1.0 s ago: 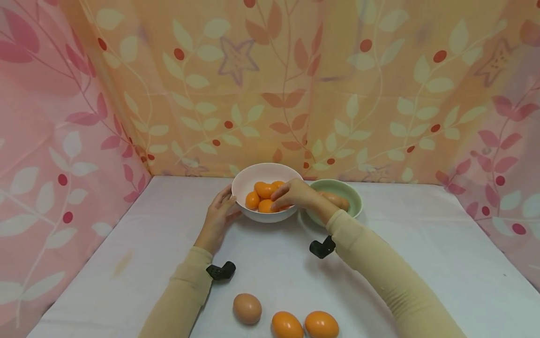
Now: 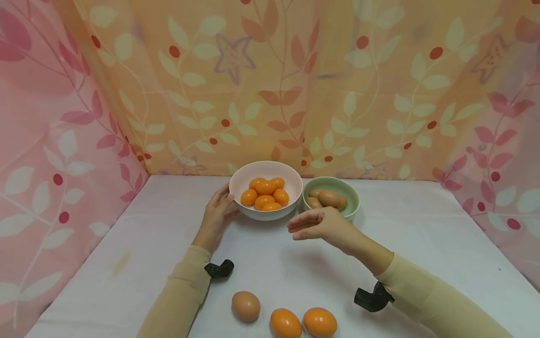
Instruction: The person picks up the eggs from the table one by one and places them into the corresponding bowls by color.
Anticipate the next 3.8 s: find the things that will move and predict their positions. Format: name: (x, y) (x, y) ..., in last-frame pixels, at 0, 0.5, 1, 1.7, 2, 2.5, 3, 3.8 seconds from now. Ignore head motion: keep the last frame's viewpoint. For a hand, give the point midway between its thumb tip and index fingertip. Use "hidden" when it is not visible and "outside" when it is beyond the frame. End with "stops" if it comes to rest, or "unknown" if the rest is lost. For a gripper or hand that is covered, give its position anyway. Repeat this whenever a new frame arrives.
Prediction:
orange egg: (320, 322) (320, 322) (320, 322) (320, 322) (319, 322) (319, 321) (315, 302) (298, 247)
right hand: (290, 232) (303, 269) (314, 295) (318, 315) (320, 320) (320, 322) (316, 301) (298, 246)

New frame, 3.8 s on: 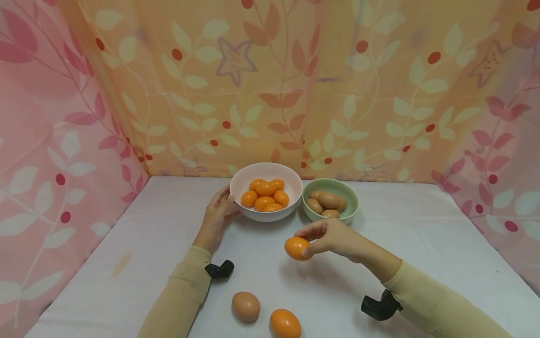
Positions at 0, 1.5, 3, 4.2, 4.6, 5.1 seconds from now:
orange egg: (298, 248) (262, 194) (256, 202) (255, 207) stops
right hand: (298, 247) (261, 194) (254, 200) (255, 202) (262, 205) (278, 241)

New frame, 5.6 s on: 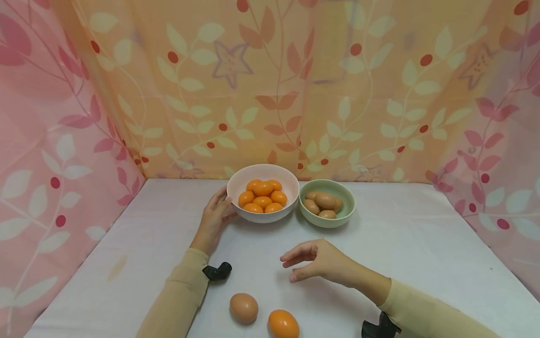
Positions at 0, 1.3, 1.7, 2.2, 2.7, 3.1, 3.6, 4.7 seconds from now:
orange egg: (284, 325) (283, 324) (281, 327) (280, 281) (274, 236) (270, 215) (265, 197) (261, 198)
right hand: (285, 271) (283, 323) (281, 328) (279, 283) (272, 234) (268, 211) (264, 197) (258, 196)

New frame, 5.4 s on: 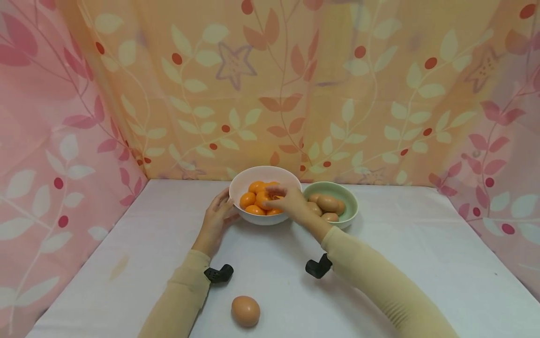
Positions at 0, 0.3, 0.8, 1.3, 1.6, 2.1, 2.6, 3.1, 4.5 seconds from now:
brown egg: (246, 311) (246, 311) (246, 311) (246, 311) (246, 311) (246, 311) (246, 311) (244, 314) (291, 246)
right hand: (262, 197) (260, 219) (258, 251) (255, 267) (252, 282) (250, 298) (245, 311) (241, 315) (289, 245)

